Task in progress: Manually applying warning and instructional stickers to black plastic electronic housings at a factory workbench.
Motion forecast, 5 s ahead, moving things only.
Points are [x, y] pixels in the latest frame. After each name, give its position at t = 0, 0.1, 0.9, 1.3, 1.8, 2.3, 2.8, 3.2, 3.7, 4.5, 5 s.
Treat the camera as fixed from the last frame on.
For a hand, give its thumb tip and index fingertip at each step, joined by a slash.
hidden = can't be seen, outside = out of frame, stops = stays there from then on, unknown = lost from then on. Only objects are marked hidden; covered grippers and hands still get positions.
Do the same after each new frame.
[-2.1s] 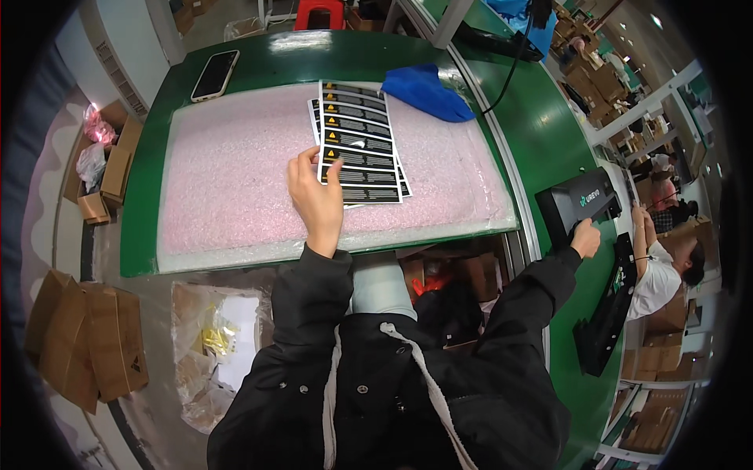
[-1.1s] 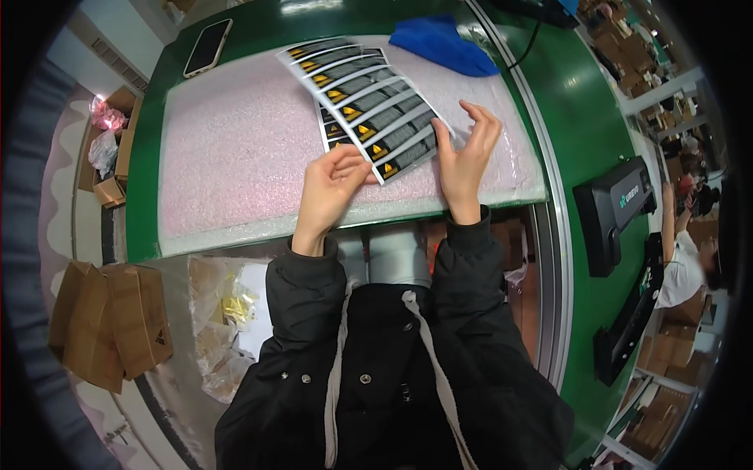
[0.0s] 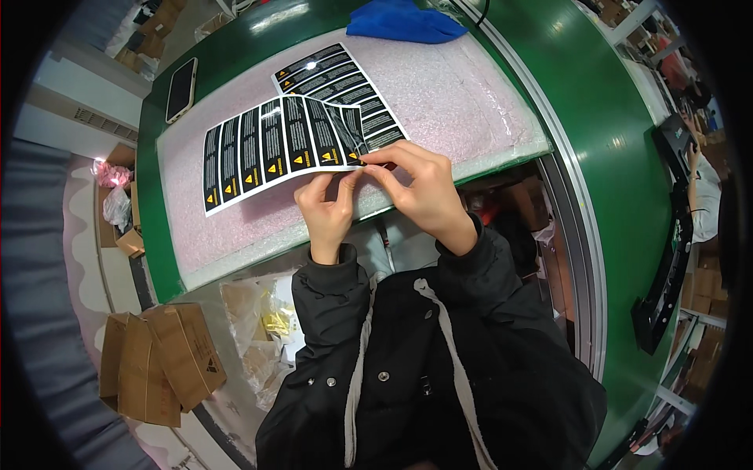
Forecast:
sheet of black warning stickers: [282, 143] [279, 144] [314, 132] [311, 131] [309, 132] [351, 103] [333, 101] stops
black warning sticker strip: hidden hidden hidden hidden hidden [459, 117] [421, 127] [454, 139] [411, 176] [440, 89] [436, 95]
black warning sticker strip: hidden hidden hidden hidden hidden [457, 92] [374, 184] [389, 108] [322, 135] [233, 126] [253, 126]
left hand: [353, 171]/[349, 164] [353, 171]/[349, 163] [359, 166]/[353, 166] [357, 167]/[352, 165] [358, 168]/[352, 162] [325, 155]/[327, 157] [442, 239]/[429, 157] [433, 302]/[401, 164] [342, 255]/[318, 161] [299, 172]/[255, 143] [302, 175]/[267, 144]
right hand: [375, 170]/[371, 157] [377, 169]/[374, 158] [380, 150]/[382, 138] [379, 158]/[378, 141] [375, 162]/[379, 145] [496, 93]/[488, 89] [456, 168]/[457, 155] [477, 206]/[516, 174] [444, 180]/[446, 169] [485, 111]/[453, 88] [482, 111]/[447, 90]

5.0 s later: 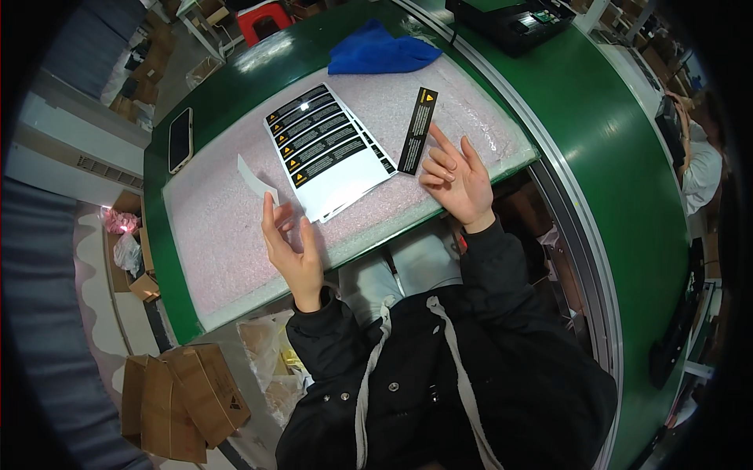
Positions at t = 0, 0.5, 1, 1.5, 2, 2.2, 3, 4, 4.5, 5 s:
black warning sticker strip: [418, 130] [419, 135] [421, 137] [423, 139] [427, 142] [509, 107] [642, 68] hidden hidden [359, 60]
black warning sticker strip: [254, 181] [261, 181] [263, 180] [264, 181] [266, 182] [267, 183] [273, 181] [225, 197] [202, 369] [179, 189]
black plastic housing with logo: [513, 23] [513, 23] [513, 23] [513, 23] [513, 23] [513, 23] [513, 23] [645, 48] [278, 60] [326, 136]
left hand: [304, 222]/[269, 196] [306, 222]/[275, 194] [307, 222]/[277, 194] [306, 221]/[277, 195] [306, 222]/[277, 195] [306, 223]/[278, 195] [311, 225]/[286, 195] [293, 231]/[251, 215] [292, 358]/[219, 377] [349, 216]/[258, 193]
right hand: [462, 138]/[427, 124] [461, 140]/[427, 129] [461, 140]/[429, 133] [460, 140]/[433, 138] [460, 141]/[437, 140] unknown

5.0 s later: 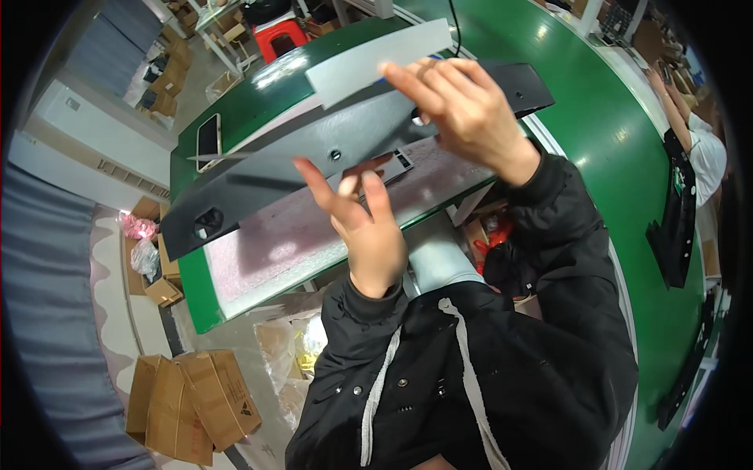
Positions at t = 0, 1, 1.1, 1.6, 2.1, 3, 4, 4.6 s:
black warning sticker strip: [379, 61] [550, 42] [486, 65] [430, 145] [432, 143] [446, 137] [442, 137] [448, 130]
black warning sticker strip: [229, 156] [265, 131] [269, 127] [285, 122] [291, 121] [293, 118] [299, 114] [291, 117]
black plastic housing with logo: [347, 139] [363, 140] [361, 141] [364, 143] [366, 142] [371, 141] [386, 136] [398, 132]
left hand: [372, 186]/[296, 164] [376, 156]/[271, 140] [386, 165]/[275, 139] [409, 182]/[288, 137] [395, 170]/[289, 134] [390, 161]/[294, 133] [389, 162]/[290, 133] [387, 166]/[293, 140]
right hand: [429, 102]/[379, 70] [575, 74]/[568, 39] [520, 78]/[506, 49] [434, 130]/[439, 120] [430, 130]/[435, 118] [470, 120]/[472, 108] [469, 121]/[490, 102] [440, 189]/[429, 139]

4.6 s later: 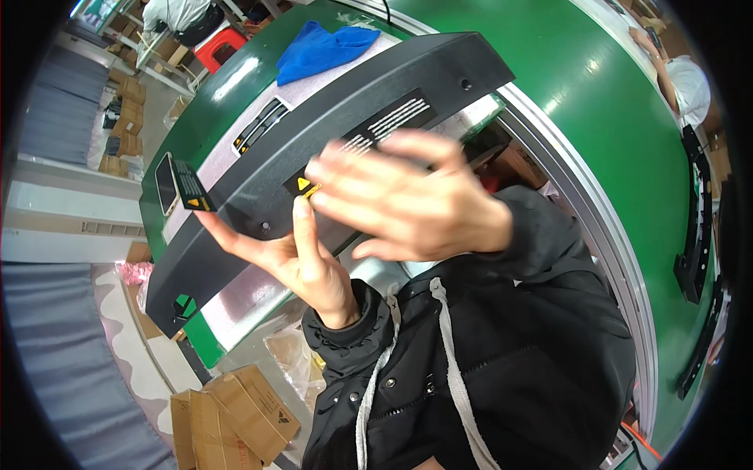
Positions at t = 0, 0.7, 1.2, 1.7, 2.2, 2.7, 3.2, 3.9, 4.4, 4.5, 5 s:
sheet of black warning stickers: [260, 125] [260, 125] [260, 125] [260, 125] [260, 125] [260, 125] [260, 125] [260, 125] [260, 125] [260, 125] [276, 155]
black warning sticker strip: [362, 139] [376, 161] [491, 220] [628, 231] hidden hidden hidden hidden hidden hidden hidden
black warning sticker strip: [189, 184] [196, 229] [224, 264] [219, 220] [218, 195] [227, 209] [306, 213] [212, 96] [245, 58] [240, 51] [240, 75]
black plastic housing with logo: [318, 147] [308, 170] [253, 245] [593, 5] [595, 56] [590, 62] [569, 3] stops
left hand: [304, 200]/[205, 200] [301, 206]/[205, 237] [422, 248]/[269, 271] [599, 227]/[618, 119] [300, 202]/[240, 199] [273, 220]/[234, 212] [307, 310]/[299, 254] [225, 184]/[192, 130] [224, 161]/[208, 147] [234, 161]/[222, 147] [231, 160]/[224, 149]
right hand: [362, 221]/[329, 169] [382, 270]/[345, 196] [594, 85]/[560, 57] [642, 139]/[612, 130] [624, 74]/[621, 96] [615, 71]/[622, 86] [322, 204]/[306, 192] [259, 71]/[254, 64] [280, 70]/[268, 46] [278, 85]/[261, 49] [292, 125]/[260, 72]

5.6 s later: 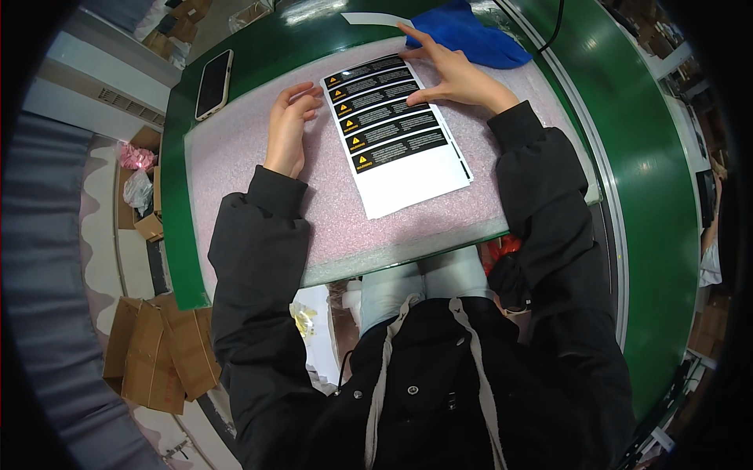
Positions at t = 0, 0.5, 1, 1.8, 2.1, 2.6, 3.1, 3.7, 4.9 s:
sheet of black warning stickers: [392, 133] [393, 131] [391, 131] [392, 132] [391, 132] [391, 133] [397, 129] [397, 118] [381, 111]
black warning sticker strip: [376, 19] [376, 19] [373, 20] [371, 23] [372, 22] [369, 24] [372, 20] outside [415, 7]
left hand: [314, 98]/[313, 85] [312, 97]/[311, 85] [314, 98]/[314, 84] [316, 98]/[316, 82] [312, 99]/[316, 84] [312, 100]/[315, 85] [315, 104]/[314, 86] [328, 102]/[322, 83] [320, 88]/[317, 78]
right hand: [408, 103]/[403, 29] [408, 105]/[402, 31] [408, 104]/[400, 30] [406, 106]/[397, 30] [407, 105]/[398, 31] [406, 107]/[394, 35] [411, 102]/[394, 33] [413, 85]/[405, 17] [413, 64]/[419, 18]

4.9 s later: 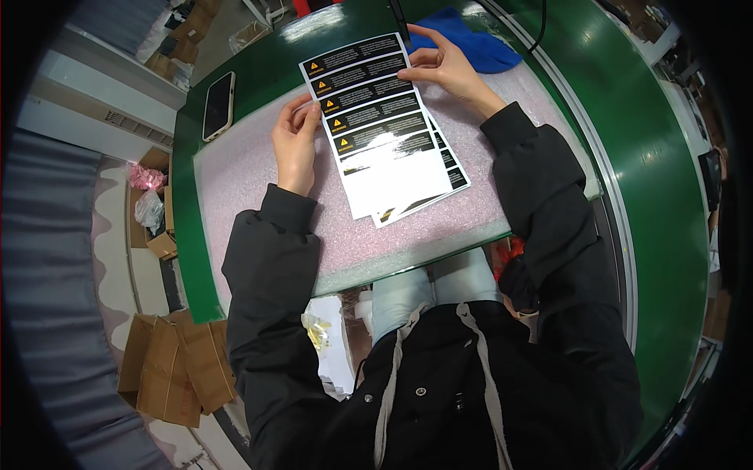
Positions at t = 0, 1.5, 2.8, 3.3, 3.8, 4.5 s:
sheet of black warning stickers: [373, 125] [368, 114] [355, 76] [355, 75] [358, 75] [372, 91]
black warning sticker strip: [399, 20] [398, 20] [417, 15] [416, 13] [416, 13] [407, 17]
left hand: [316, 106]/[313, 97] [307, 101]/[305, 93] [336, 113]/[324, 99] [337, 113]/[324, 98] [341, 113]/[321, 98] [345, 112]/[337, 116]
right hand: [402, 76]/[405, 30] [402, 71]/[405, 26] [407, 59]/[419, 18] [406, 60]/[418, 19] [406, 60]/[418, 19] [407, 58]/[413, 24]

